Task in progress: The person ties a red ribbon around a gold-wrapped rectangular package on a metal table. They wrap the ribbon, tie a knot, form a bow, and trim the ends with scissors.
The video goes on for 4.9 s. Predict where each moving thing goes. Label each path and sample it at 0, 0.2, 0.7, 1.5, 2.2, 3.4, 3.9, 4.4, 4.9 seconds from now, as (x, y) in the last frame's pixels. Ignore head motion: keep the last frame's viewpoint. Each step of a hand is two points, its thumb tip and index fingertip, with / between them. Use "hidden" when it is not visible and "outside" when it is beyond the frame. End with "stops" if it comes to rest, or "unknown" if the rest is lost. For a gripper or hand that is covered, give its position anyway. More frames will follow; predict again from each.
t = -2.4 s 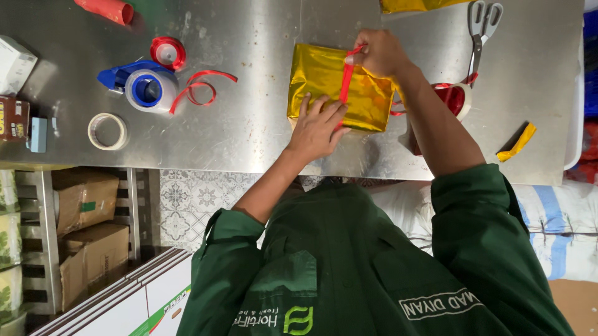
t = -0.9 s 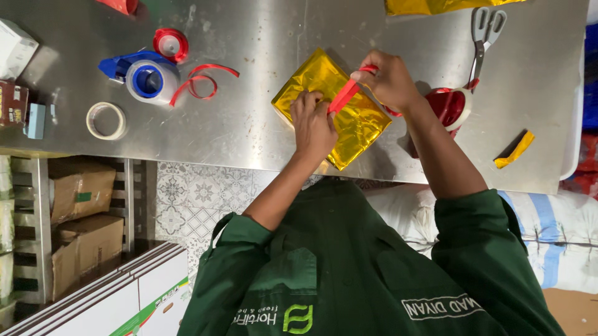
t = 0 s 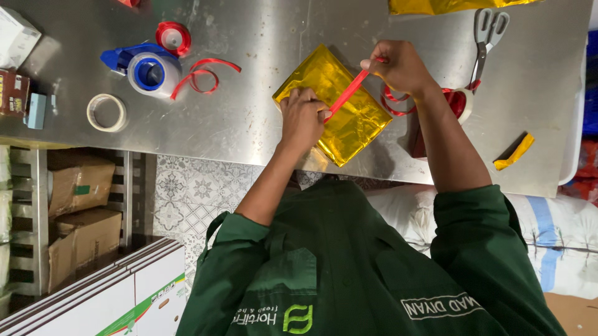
long red ribbon: (351, 90) (352, 89) (355, 90) (358, 88) (364, 124) (355, 131) stops
right hand: (363, 64)/(376, 69) (363, 63)/(375, 65) (368, 68)/(384, 68) (374, 61)/(386, 64) (390, 133)/(392, 143) (379, 166)/(371, 154) (379, 167)/(370, 152) (378, 163)/(373, 152) (378, 163)/(378, 156)

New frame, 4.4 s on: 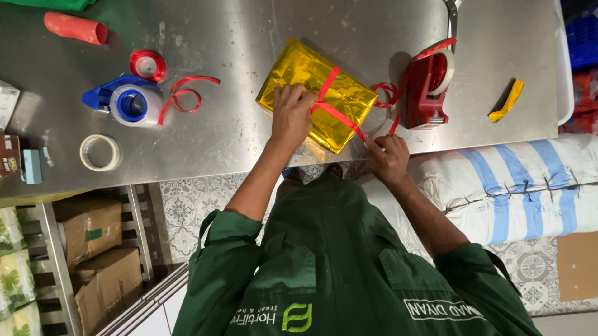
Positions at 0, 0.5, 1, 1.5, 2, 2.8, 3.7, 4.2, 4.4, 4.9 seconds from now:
right hand: (373, 144)/(364, 134) (372, 144)/(370, 137) (380, 149)/(383, 142) (438, 104)/(433, 111) (433, 129)/(429, 129) (353, 116)/(354, 117) (319, 104)/(324, 85) (317, 101)/(324, 79) (319, 104)/(324, 82) (320, 99)/(322, 80)

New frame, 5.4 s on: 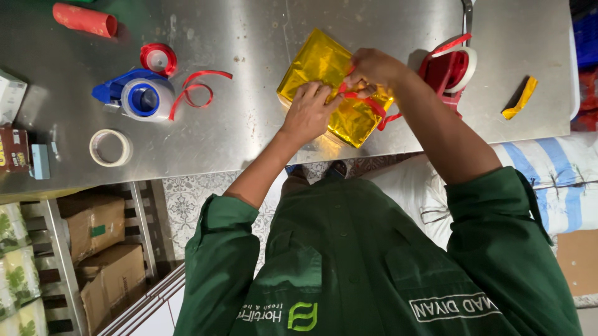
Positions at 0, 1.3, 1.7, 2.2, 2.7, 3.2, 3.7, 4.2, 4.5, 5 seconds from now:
gold-wrapped package: (336, 89) (336, 86) (334, 86) (333, 86) (331, 87) (327, 87) (318, 97) (315, 93) (308, 98) (311, 90)
long red ribbon: (372, 105) (375, 145) (374, 142) (375, 142) (376, 142) (363, 157) (317, 175) (320, 157) (328, 118) (321, 66)
left hand: (329, 110)/(340, 95) (339, 96)/(335, 73) (334, 97)/(334, 77) (330, 113)/(338, 93) (328, 117)/(329, 90) (297, 166)/(305, 157) (287, 180)/(291, 175) (306, 164)/(315, 163) (316, 107)/(326, 101) (302, 61)/(299, 57)
right hand: (346, 82)/(348, 70) (345, 72)/(346, 64) (367, 77)/(365, 68) (365, 83)/(366, 69) (368, 84)/(370, 69) (365, 85)/(368, 68) (348, 73)/(353, 56) (330, 78)/(338, 56) (336, 105)/(354, 67) (388, 82)/(421, 26)

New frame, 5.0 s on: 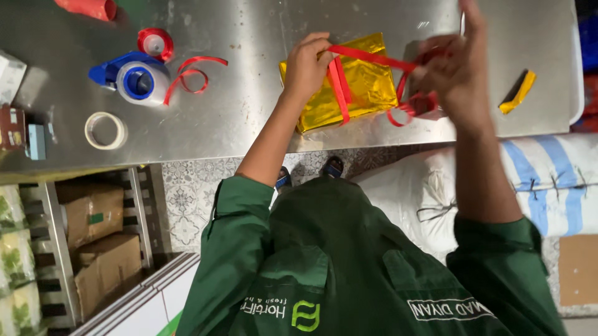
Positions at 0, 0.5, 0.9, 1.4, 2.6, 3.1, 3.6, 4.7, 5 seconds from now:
gold-wrapped package: (338, 82) (338, 82) (339, 84) (341, 74) (345, 67) (352, 72) stops
long red ribbon: (355, 56) (351, 52) (356, 52) (366, 63) (360, 38) (360, 49) stops
left hand: (333, 51)/(330, 47) (348, 48)/(344, 45) (350, 50)/(347, 46) (358, 60)/(363, 52) (367, 30)/(362, 29) (372, 38)/(358, 29) (350, 107)/(349, 94) stops
right hand: (424, 73)/(465, 15) (394, 53)/(421, 8) (353, 116)/(392, 72) (347, 115)/(394, 74) (349, 100)/(393, 70) (348, 88)/(397, 37) (351, 80)/(395, 21) (354, 75)/(353, 25) (352, 75)/(351, 24)

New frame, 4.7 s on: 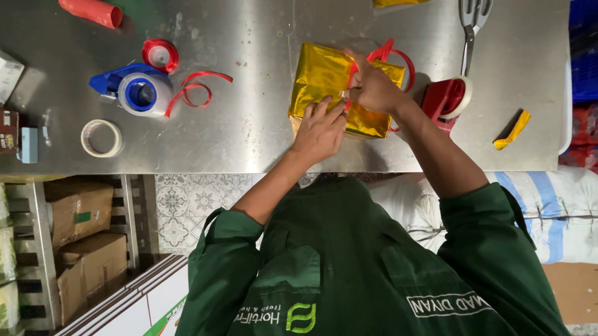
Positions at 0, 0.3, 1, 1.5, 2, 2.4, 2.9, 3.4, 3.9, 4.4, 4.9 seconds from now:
gold-wrapped package: (346, 90) (345, 90) (345, 91) (341, 90) (339, 89) (327, 78) (327, 83) (326, 82) (326, 82) (318, 69) (321, 63)
long red ribbon: (355, 70) (353, 70) (349, 76) (351, 74) (350, 77) (352, 91) (350, 94) (346, 89) (334, 86) (328, 41) (323, 62)
left hand: (343, 128)/(343, 113) (343, 128)/(344, 115) (341, 129)/(341, 119) (340, 127)/(340, 111) (347, 132)/(343, 101) (337, 122)/(328, 81) (333, 121)/(325, 85) (275, 85)/(275, 81) (264, 84)/(280, 83) (286, 100)/(304, 104) (282, 104)/(297, 125)
right hand: (348, 96)/(350, 50) (346, 97)/(348, 48) (351, 96)/(359, 44) (374, 89)/(394, 40) (378, 63)/(378, 55) (391, 114)/(395, 110) (377, 114)/(379, 119) (366, 109)/(363, 107) (362, 111)/(372, 114) (343, 47)/(347, 57) (324, 46)/(322, 54)

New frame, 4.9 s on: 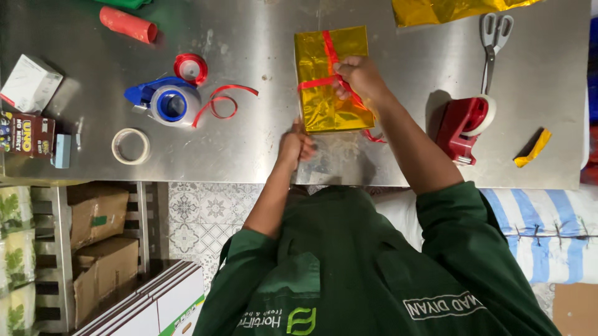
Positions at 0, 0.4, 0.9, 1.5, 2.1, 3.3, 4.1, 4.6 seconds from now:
long red ribbon: (336, 79) (337, 76) (340, 92) (339, 96) (338, 97) (337, 97) (336, 96) (332, 94)
left hand: (295, 118)/(309, 138) (337, 143)/(329, 96) (337, 139)/(330, 95) (335, 125)/(327, 89) (321, 96)/(330, 80) (342, 110)/(338, 85) (349, 139)/(334, 87) (347, 140)/(340, 111)
right hand: (338, 64)/(336, 71) (343, 77)/(340, 87) (355, 132)/(348, 138) (351, 142)/(346, 144) (348, 144)/(342, 147) (344, 144)/(337, 145) stops

